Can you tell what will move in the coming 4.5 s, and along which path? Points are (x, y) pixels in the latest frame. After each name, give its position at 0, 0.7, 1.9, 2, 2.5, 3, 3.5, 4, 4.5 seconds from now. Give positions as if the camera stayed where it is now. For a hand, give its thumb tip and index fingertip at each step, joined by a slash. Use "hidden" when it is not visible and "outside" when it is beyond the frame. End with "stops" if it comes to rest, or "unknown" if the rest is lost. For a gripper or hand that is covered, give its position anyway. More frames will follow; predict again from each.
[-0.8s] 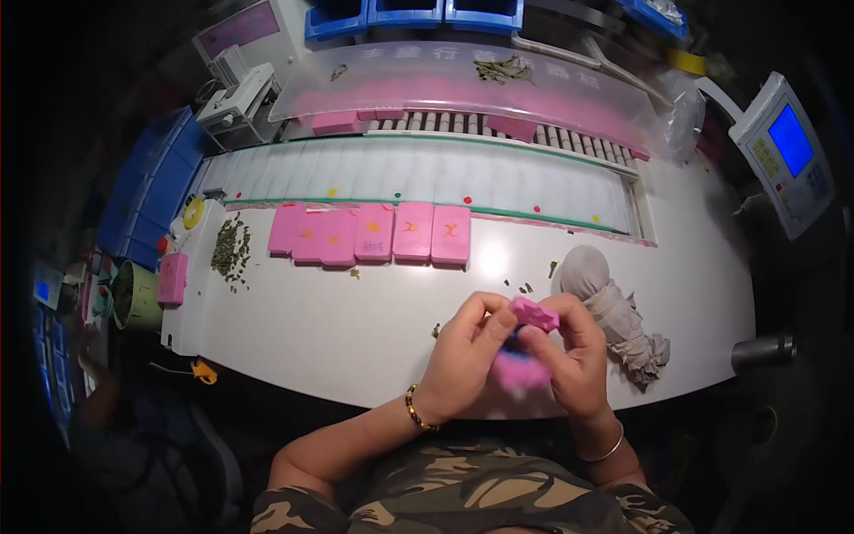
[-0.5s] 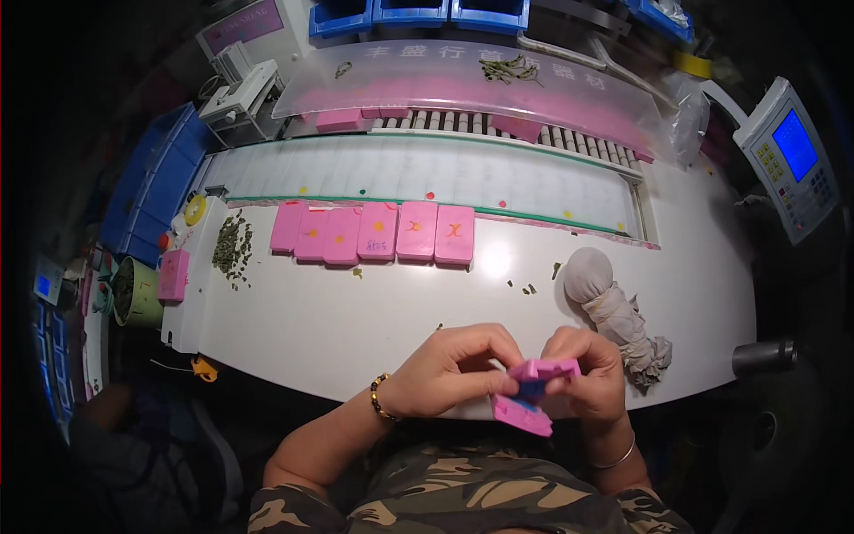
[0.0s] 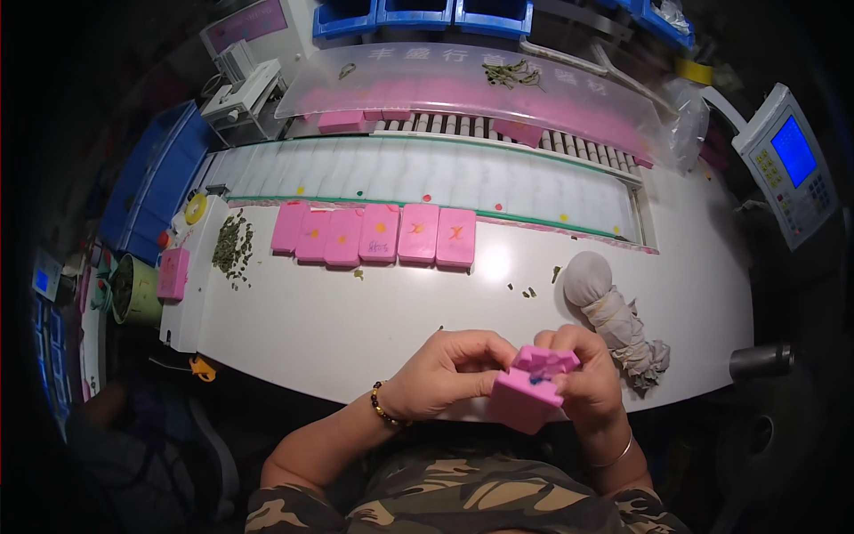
pink rubber mold: (531, 387) (521, 336) (474, 286) (411, 215) (329, 150) (303, 155) stops
pink rubber mold with orange mark: (456, 236) (456, 236) (456, 236) (456, 236) (461, 239) (502, 302) (513, 334) stops
left hand: (503, 374)/(518, 368) (506, 347)/(497, 307) (479, 314)/(476, 285) (432, 236)/(412, 214) (343, 137)/(328, 139) (485, 315)/(487, 283) (488, 365)/(490, 323) (495, 362)/(500, 327) (502, 353)/(499, 316)
right hand: (542, 392)/(555, 372) (538, 322)/(516, 308) (515, 294)/(520, 240) (503, 283)/(519, 221) (459, 273)/(468, 204) (487, 347)/(525, 259) (485, 359)/(518, 306) (495, 362)/(519, 309) (501, 355)/(519, 304)

